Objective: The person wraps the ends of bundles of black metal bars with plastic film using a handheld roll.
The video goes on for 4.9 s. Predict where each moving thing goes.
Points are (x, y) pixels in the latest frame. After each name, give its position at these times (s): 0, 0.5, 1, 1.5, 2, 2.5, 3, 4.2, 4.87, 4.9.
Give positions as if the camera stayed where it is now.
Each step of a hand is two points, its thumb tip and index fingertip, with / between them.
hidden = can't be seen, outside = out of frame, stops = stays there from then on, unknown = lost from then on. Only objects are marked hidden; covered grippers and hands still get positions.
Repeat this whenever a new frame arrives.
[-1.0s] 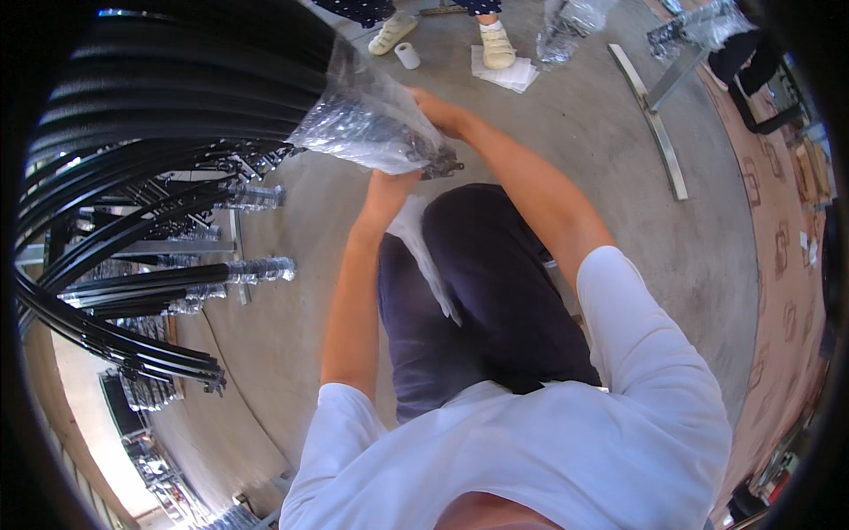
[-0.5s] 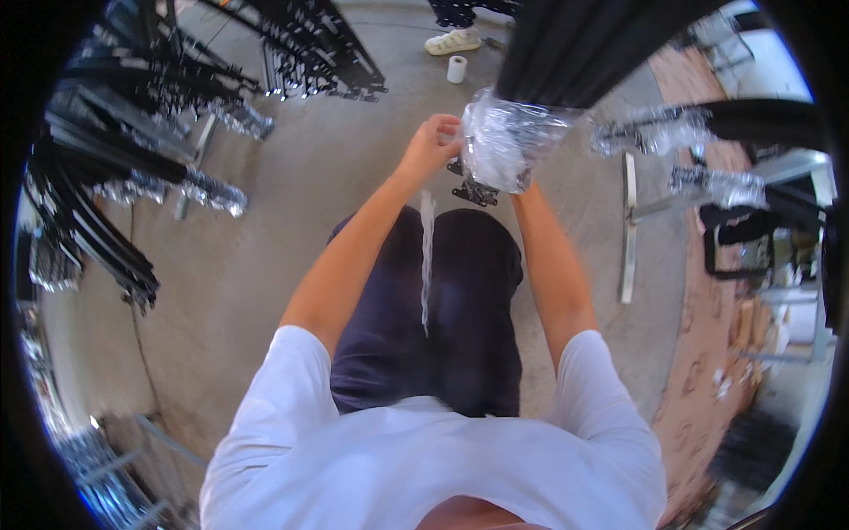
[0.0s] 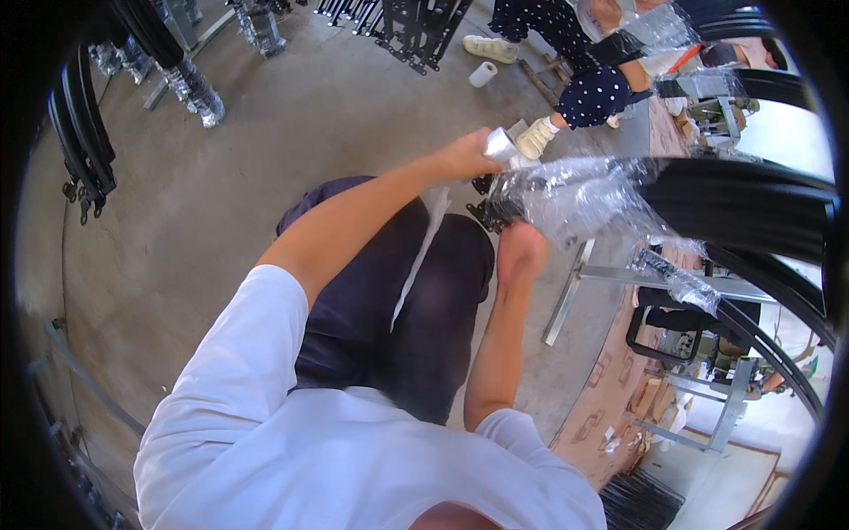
handheld roll of clear plastic film: (500, 147) (481, 183) (514, 220) (520, 250) (511, 214) (500, 177) (492, 172) (469, 156) (478, 157) (481, 155)
left hand: (506, 170)/(503, 147) (467, 197)/(485, 169) (500, 228)/(514, 199) (498, 223)/(521, 204) (533, 218)/(557, 202) (507, 189)/(509, 156) (508, 189)/(510, 165) (463, 159)/(485, 155) (470, 155)/(485, 157) (471, 154)/(487, 155)
right hand: (521, 214)/(523, 199) (513, 196)/(526, 190) (512, 231)/(537, 220) (514, 243)/(541, 233) (567, 206)/(573, 192) (525, 170)/(527, 151) (510, 225)/(514, 208) (506, 175)/(505, 160) (505, 160)/(501, 155) (505, 163)/(501, 157)

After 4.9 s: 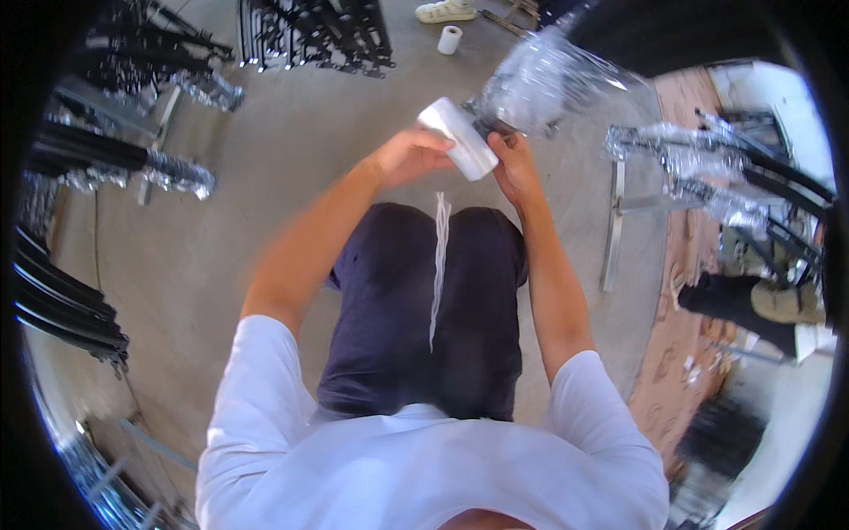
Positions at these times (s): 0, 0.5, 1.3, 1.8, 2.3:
handheld roll of clear plastic film: (458, 138) (449, 151) (467, 167) (493, 184) (555, 197)
left hand: (445, 142)/(465, 134) (444, 155)/(460, 145) (469, 173)/(464, 148) (501, 199)/(498, 175) (481, 157)/(499, 120)
right hand: (489, 132)/(484, 127) (518, 140)/(487, 128) (497, 168)/(498, 158) (491, 213)/(518, 188) (540, 223)/(560, 183)

